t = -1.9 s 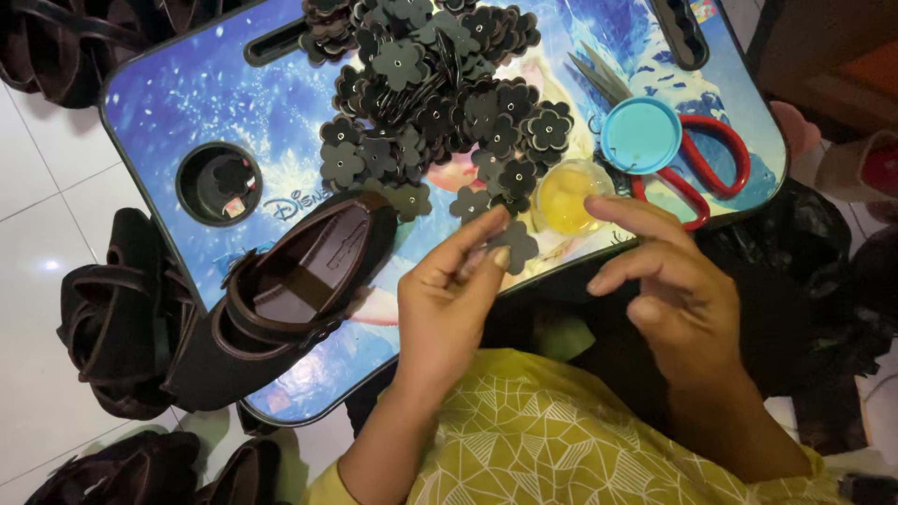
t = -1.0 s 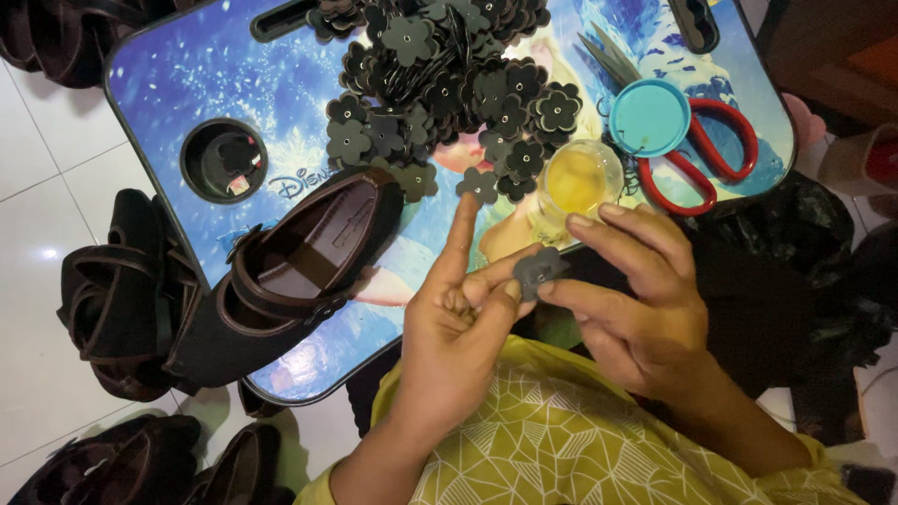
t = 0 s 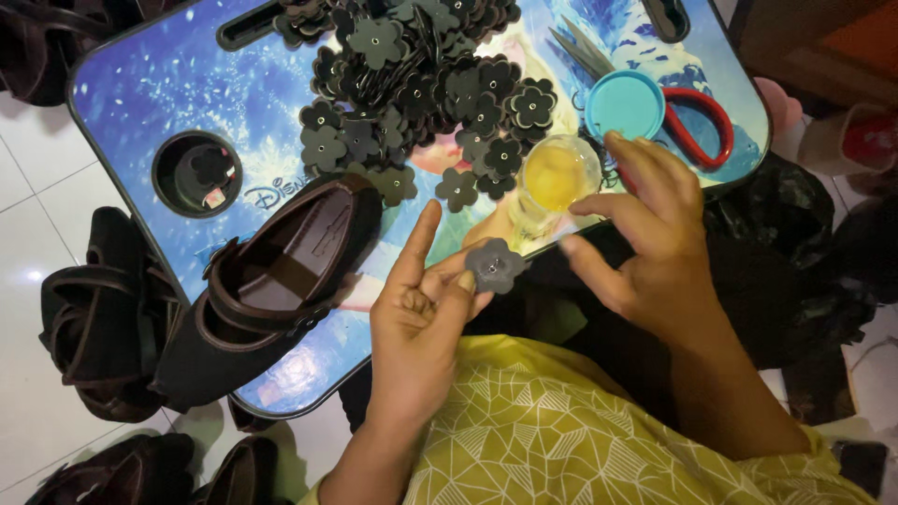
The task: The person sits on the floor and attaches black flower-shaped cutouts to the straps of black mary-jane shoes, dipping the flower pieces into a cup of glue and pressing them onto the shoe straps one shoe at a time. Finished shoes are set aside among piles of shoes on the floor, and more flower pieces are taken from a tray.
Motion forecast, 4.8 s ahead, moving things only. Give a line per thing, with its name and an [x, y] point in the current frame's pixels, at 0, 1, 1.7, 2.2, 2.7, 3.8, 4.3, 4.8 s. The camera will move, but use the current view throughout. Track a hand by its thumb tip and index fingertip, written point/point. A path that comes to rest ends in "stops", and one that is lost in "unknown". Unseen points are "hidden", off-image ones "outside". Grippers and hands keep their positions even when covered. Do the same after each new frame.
black mary-jane shoe: [267, 290] [267, 290] [267, 290] [267, 290] [267, 290] [79, 377] [51, 356] [44, 356]
black flower cutout: [495, 265] [496, 251] [494, 268] [477, 271] [440, 320] [55, 383] [33, 350] [23, 348]
left hand: [465, 277]/[432, 206] [437, 245]/[380, 164] [417, 274]/[364, 193] [381, 293]/[337, 209] [235, 404]/[212, 297] outside outside outside
right hand: [572, 242]/[582, 204] [552, 278]/[531, 246] [498, 261]/[465, 240] [473, 298]/[428, 273] [302, 388]/[259, 378] outside outside outside

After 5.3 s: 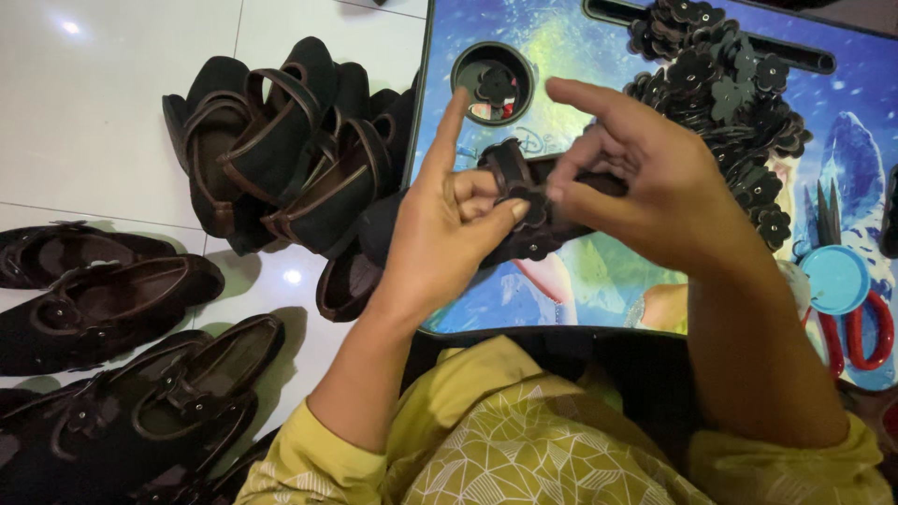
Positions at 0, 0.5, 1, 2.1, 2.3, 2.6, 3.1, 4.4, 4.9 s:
black mary-jane shoe: [505, 208] [513, 227] [499, 233] [513, 237] [525, 241] stops
black flower cutout: [530, 208] [518, 254] [509, 241] [711, 319] [653, 315] [658, 323] stops
black flower cutout: [613, 249] [613, 249] [613, 249] [613, 249] [613, 249] [613, 249] [865, 310] outside outside
left hand: [519, 214]/[457, 95] [530, 290]/[470, 184] [507, 275]/[458, 196] [547, 248]/[499, 218] [668, 305]/[690, 291] [772, 333]/[809, 310] [833, 331]/[866, 310] [882, 330]/[879, 331] outside
right hand: [555, 198]/[552, 89] [572, 308]/[597, 216] [545, 295]/[592, 224] [745, 325]/[776, 325] [719, 336]/[731, 341] [807, 376]/[857, 363] [896, 358]/outside outside outside

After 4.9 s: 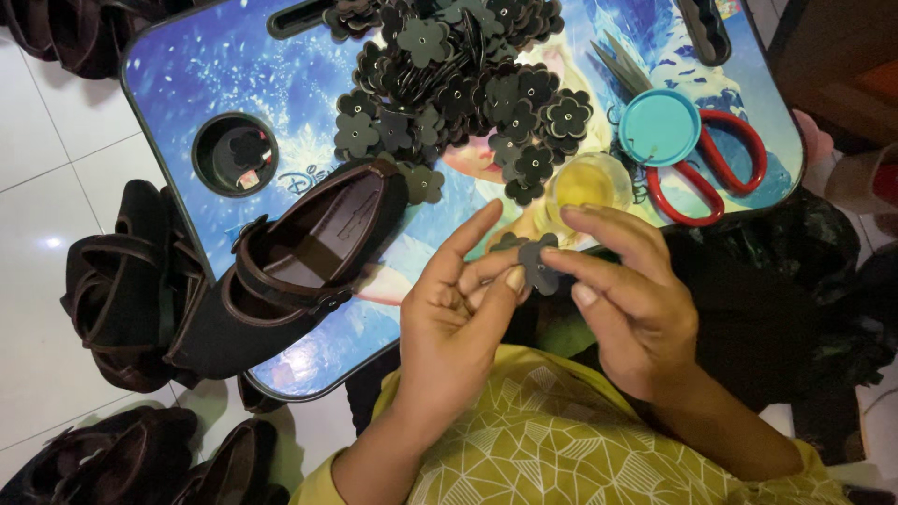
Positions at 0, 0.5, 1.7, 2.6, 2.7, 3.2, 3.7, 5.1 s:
black mary-jane shoe: [288, 269] [288, 269] [288, 269] [288, 269] [288, 269] [257, 254] [257, 251] [262, 266]
black flower cutout: [540, 264] [529, 280] [481, 304] [299, 289] [281, 290] [243, 256] [240, 256] [224, 298]
left hand: [516, 281]/[493, 208] [484, 306]/[453, 219] [330, 353]/[315, 260] outside outside outside [32, 344]/outside [113, 349]/[23, 290]
right hand: [579, 287]/[553, 256] [561, 299]/[534, 282] [439, 338]/[426, 332] [92, 382]/[39, 308] [70, 384]/[30, 310] [45, 332]/[13, 262] [58, 320]/[23, 255] [168, 337]/[137, 267]

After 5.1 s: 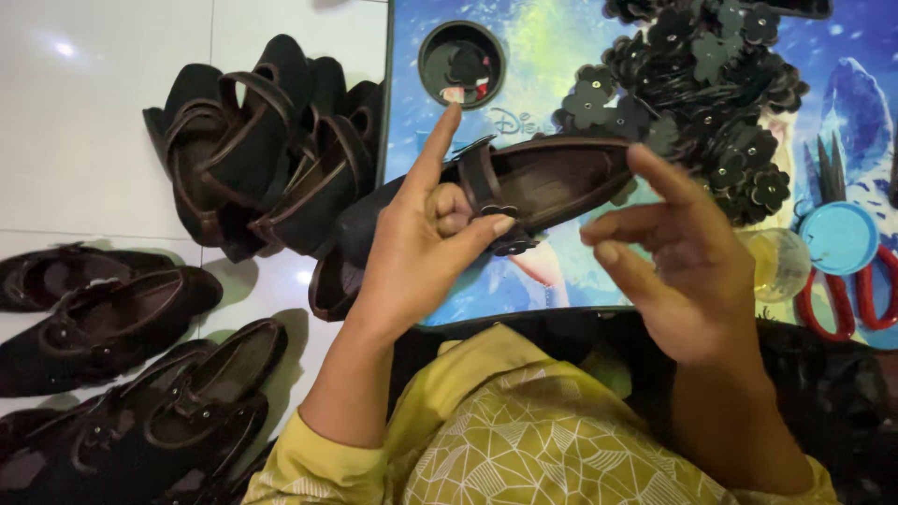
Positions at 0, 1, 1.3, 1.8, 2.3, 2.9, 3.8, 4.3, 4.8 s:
black mary-jane shoe: [484, 201] [478, 208] [482, 211] [482, 221] stops
black flower cutout: [501, 220] [506, 232] [510, 228] [520, 240] [531, 252] stops
black flower cutout: hidden hidden [806, 108] [812, 314] [793, 348] [772, 316] [840, 348] [819, 354] [809, 358]
left hand: [501, 229]/[448, 107] [565, 227]/[547, 151] [570, 227]/[550, 157] [725, 307]/[750, 246] [788, 352]/[789, 336] [769, 320]/[769, 296] [829, 349]/[817, 283] [803, 348]/[771, 268] [792, 349]/[752, 260]
right hand: [601, 250]/[641, 153] [822, 61]/outside [868, 98]/outside [859, 308]/outside outside [884, 328]/outside [889, 381]/[891, 355] [851, 382]/[865, 359] [841, 385]/[853, 361]

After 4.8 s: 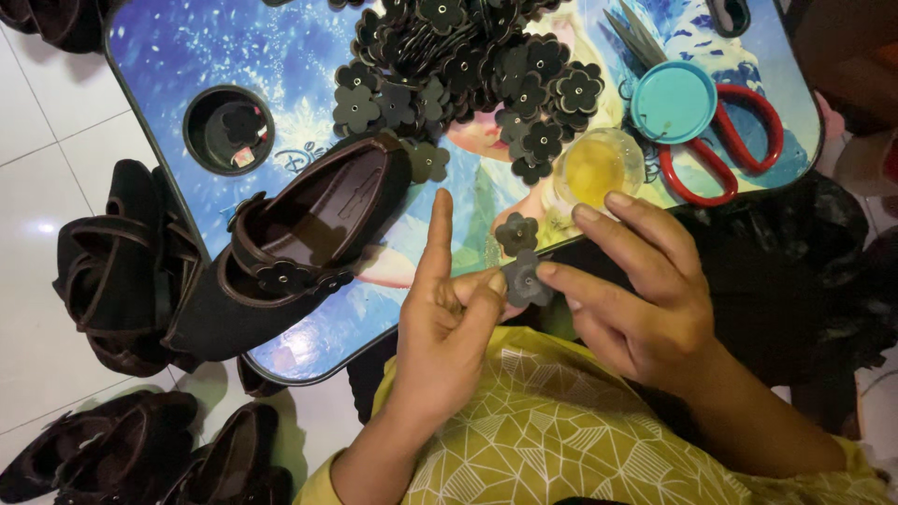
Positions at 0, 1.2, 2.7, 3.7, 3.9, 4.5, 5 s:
black mary-jane shoe: [290, 245] [284, 226] [311, 269] [321, 270] [323, 270] [329, 270] [328, 257]
black flower cutout: [282, 278] [234, 272] hidden hidden hidden hidden [293, 308]
black flower cutout: [529, 281] [53, 337] [135, 373] [170, 368] [178, 363] [196, 354] [175, 321]
left hand: [497, 283]/[436, 197] outside [115, 398]/[17, 337] [162, 383]/[89, 316] [164, 382]/[91, 315] [190, 365]/[136, 299] [174, 327]/[155, 273]
right hand: [578, 292]/[551, 270] [82, 332]/[5, 244] [185, 365]/[160, 302] [196, 385]/[176, 296] [213, 379]/[191, 292] [229, 375]/[210, 279] [211, 376]/[190, 277]

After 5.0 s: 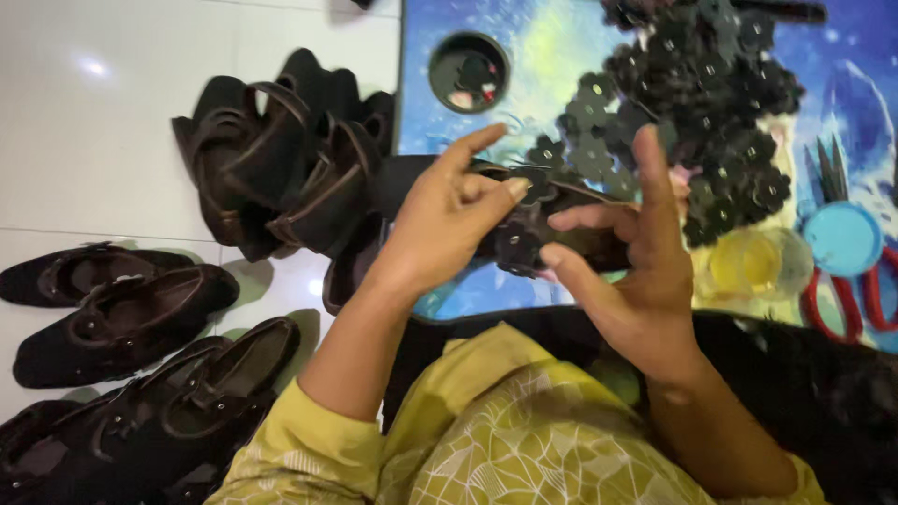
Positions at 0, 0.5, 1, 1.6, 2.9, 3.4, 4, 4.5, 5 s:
black mary-jane shoe: [512, 215] [418, 182] [412, 180] [411, 195] [413, 239] [240, 318] outside outside outside
black flower cutout: [516, 241] [459, 213] [455, 209] [453, 217] [458, 239] hidden hidden hidden hidden
black flower cutout: [530, 184] [470, 150] [469, 155] hidden [464, 193] hidden hidden hidden hidden
left hand: [514, 190]/[496, 129] [430, 131]/[439, 102] [450, 143]/[435, 98] [346, 175]/[334, 151] [374, 208]/[326, 170] [108, 335]/[94, 301] outside [9, 205]/outside [67, 236]/[29, 221]
right hand: [552, 258]/[650, 140] [462, 197]/[524, 83] [451, 241]/[516, 113] [473, 190]/[436, 140] [542, 278]/[546, 213] [458, 311]/[445, 288] [383, 287]/[381, 259] [341, 277]/[321, 235] [232, 326]/[206, 292]

